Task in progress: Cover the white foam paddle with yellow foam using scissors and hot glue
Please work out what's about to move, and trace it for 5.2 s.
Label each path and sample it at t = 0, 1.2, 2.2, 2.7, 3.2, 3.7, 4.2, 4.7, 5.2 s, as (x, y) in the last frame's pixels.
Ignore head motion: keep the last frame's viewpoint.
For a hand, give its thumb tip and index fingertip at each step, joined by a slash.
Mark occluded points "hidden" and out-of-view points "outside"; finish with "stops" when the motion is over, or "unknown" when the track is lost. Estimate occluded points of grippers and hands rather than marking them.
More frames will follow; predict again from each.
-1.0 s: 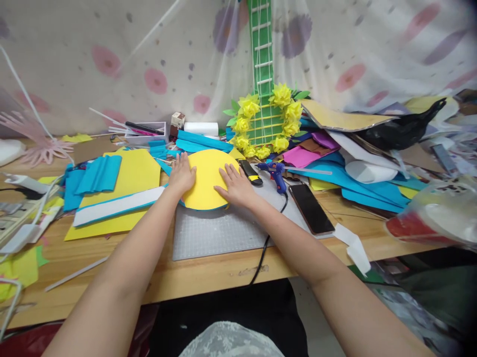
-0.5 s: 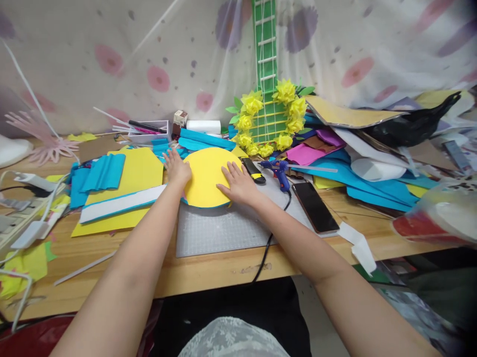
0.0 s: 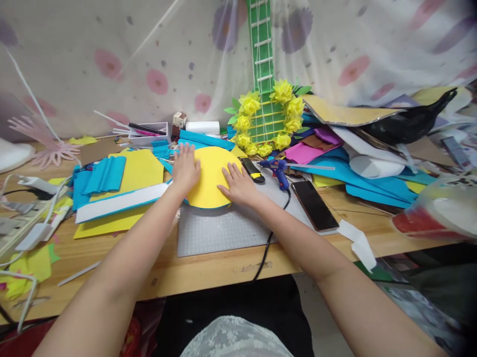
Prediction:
foam paddle with round yellow face and blue edging: (206, 180) (206, 180) (208, 176) (206, 179) (206, 179) (200, 181) (192, 182) stops
blue hot glue gun: (279, 171) (279, 171) (279, 171) (280, 169) (279, 170) (262, 143) (195, 140) (188, 150) (188, 147)
left hand: (196, 162)/(191, 147) (208, 170)/(201, 158) (186, 163)/(175, 150) (181, 169)/(175, 164) (189, 174)/(178, 169) (193, 179)/(184, 167) (193, 185)/(194, 177) stops
right hand: (218, 186)/(223, 169) (221, 185)/(222, 171) (246, 172)/(240, 166) (277, 175)/(285, 180) (275, 178)/(280, 173) (255, 158)/(260, 153) (190, 151)/(201, 153) (184, 161)/(199, 161) (184, 159)/(200, 159)

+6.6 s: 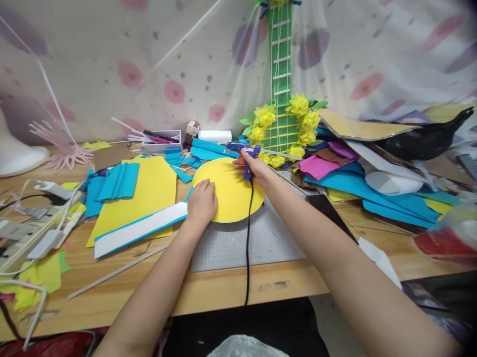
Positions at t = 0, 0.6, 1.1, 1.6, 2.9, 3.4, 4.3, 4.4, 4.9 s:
foam paddle with round yellow face and blue edging: (224, 192) (225, 192) (223, 192) (218, 191) (219, 189) (220, 189) (200, 181) stops
blue hot glue gun: (245, 154) (252, 156) (249, 157) (245, 159) (294, 171) (290, 173) (280, 175) (275, 176) (262, 190)
left hand: (212, 193)/(214, 183) (223, 180)/(211, 168) (221, 184)/(207, 170) (201, 174)/(199, 159) (245, 192)/(242, 178) (262, 206)/(254, 185) (229, 201)/(230, 187) (228, 199)/(229, 186) (222, 198)/(223, 177)
right hand: (240, 149)/(239, 158) (245, 154)/(245, 159) (242, 156)/(240, 162) (236, 159)/(237, 163) (284, 173)/(284, 176) (282, 175)/(282, 177) (272, 178)/(272, 179) (267, 180)/(268, 181) (257, 197)/(258, 201)

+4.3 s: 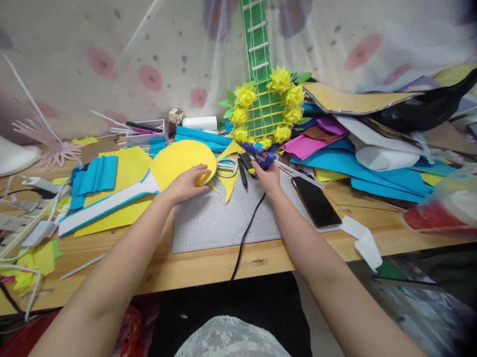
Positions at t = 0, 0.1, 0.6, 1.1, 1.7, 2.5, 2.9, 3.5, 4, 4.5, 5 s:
blue hot glue gun: (261, 158) (255, 159) (240, 174) (233, 177) (226, 187) (206, 197) (199, 198) (187, 200) (208, 196) (222, 187) (193, 203)
left hand: (208, 187)/(211, 173) (207, 185)/(210, 172) (202, 184)/(203, 164) (187, 195)/(185, 179) (179, 196)/(179, 187) (169, 197)/(169, 194) (165, 193)/(167, 194) (164, 190)/(167, 191) (170, 199)/(168, 195) (170, 195)/(170, 196) (169, 193)/(170, 194)
right hand: (252, 161)/(254, 163) (247, 163)/(249, 165) (233, 181)/(237, 185) (227, 185)/(229, 186) (220, 198)/(221, 192) (201, 207)/(207, 200) (194, 207)/(199, 201) (183, 208)/(190, 203) (200, 206)/(207, 200) (213, 195)/(217, 191) (190, 211)/(196, 207)

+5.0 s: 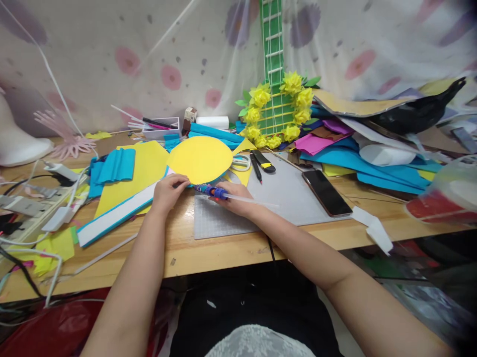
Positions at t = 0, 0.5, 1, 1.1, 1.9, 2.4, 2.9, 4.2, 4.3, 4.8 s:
blue hot glue gun: (213, 191) (208, 191) (210, 188) (212, 188) (215, 187) (229, 178) (243, 170) (264, 161) stops
left hand: (189, 182)/(189, 183) (188, 182)/(189, 183) (187, 181)/(188, 182) (187, 181)/(188, 182) (187, 179)/(187, 179) (187, 178)/(187, 179) (193, 182)/(185, 176) (173, 162)/(175, 169) (189, 164)/(185, 169) (210, 181)/(202, 175)
right hand: (210, 199)/(215, 195) (206, 197)/(211, 194) (207, 196)/(210, 192) (208, 196)/(210, 191) (209, 195)/(212, 190) (224, 178)/(226, 190) (241, 168)/(240, 179) (264, 155)/(261, 166) stops

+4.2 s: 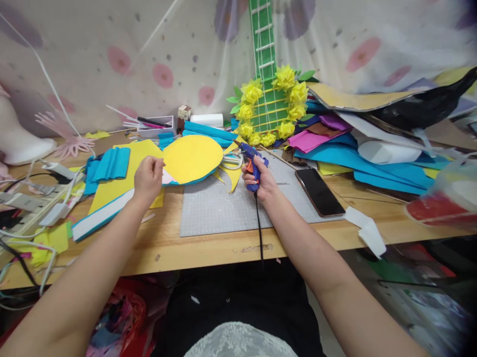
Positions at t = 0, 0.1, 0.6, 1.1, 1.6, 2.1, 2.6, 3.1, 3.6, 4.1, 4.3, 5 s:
blue hot glue gun: (252, 160) (252, 160) (252, 158) (233, 172) (217, 177) (216, 177) (225, 176) (232, 172) (237, 170) (240, 168) (241, 168) (255, 160)
left hand: (160, 161)/(162, 169) (177, 164)/(172, 168) (198, 180)/(191, 175) (197, 179)/(191, 175) (197, 179)/(190, 174) (197, 179)/(190, 173) (197, 180)/(190, 174) (196, 180)/(190, 174) (196, 180)/(190, 174) (197, 180)/(190, 174) (197, 180)/(190, 174) (202, 168)/(198, 155)
right hand: (252, 154)/(248, 165) (251, 155)/(248, 164) (253, 153)/(249, 165) (226, 178)/(232, 185) (209, 183)/(214, 183) (209, 183)/(212, 180) (216, 182)/(220, 180) (224, 178)/(227, 180) (228, 176)/(232, 175) (232, 173)/(236, 174) (232, 173)/(236, 172) (251, 153)/(248, 167)

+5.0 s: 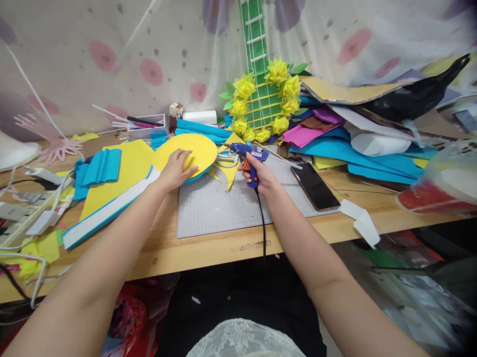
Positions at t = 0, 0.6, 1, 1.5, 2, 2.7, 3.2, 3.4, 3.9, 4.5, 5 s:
long translucent spare glue stick: hidden hidden hidden (93, 262) (93, 262) (93, 262) (93, 262) (94, 261) (97, 261) (144, 114) (148, 152)
left hand: (196, 168)/(192, 154) (201, 174)/(195, 157) (197, 169)/(199, 161) (216, 159)/(206, 149) (215, 161)/(207, 151) (201, 155)/(191, 168) (213, 163)/(203, 152) (192, 158)/(192, 155) (144, 227)/(138, 227) (147, 130)/(148, 132) (151, 158)/(146, 163)
right hand: (246, 150)/(243, 164) (245, 151)/(243, 164) (249, 147)/(246, 163) (252, 147)/(248, 161) (253, 147)/(249, 161) (250, 149)/(247, 161) (250, 149)/(247, 162) (254, 147)/(251, 159) stops

